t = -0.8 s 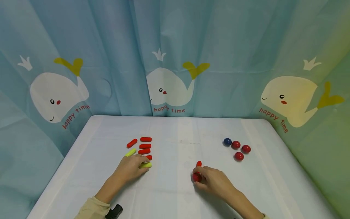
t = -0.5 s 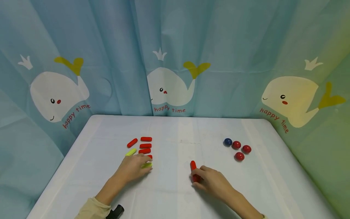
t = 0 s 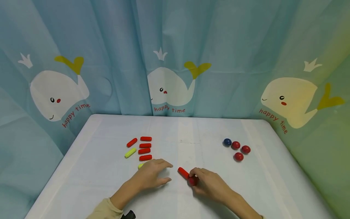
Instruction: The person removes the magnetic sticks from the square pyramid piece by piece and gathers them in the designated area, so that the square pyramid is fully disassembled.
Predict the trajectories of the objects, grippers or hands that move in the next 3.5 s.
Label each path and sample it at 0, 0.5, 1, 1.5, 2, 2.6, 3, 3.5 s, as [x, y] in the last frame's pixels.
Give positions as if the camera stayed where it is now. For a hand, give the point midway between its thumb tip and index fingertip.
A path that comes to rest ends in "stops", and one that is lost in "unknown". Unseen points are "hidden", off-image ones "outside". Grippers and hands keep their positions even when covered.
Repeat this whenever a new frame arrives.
red magnetic stick: [184, 173] [177, 178] [177, 180] [164, 171] [150, 165] [128, 164] stops
red magnetic ball: [193, 180] [188, 184] [190, 182] [203, 168] [226, 151] [232, 150] [232, 151] [229, 151]
left hand: [178, 173] [186, 180] [186, 182] [174, 174] [159, 167] [136, 165] [136, 168] [136, 168]
right hand: [198, 183] [194, 186] [196, 184] [208, 171] [231, 153] [237, 150] [237, 153] [235, 152]

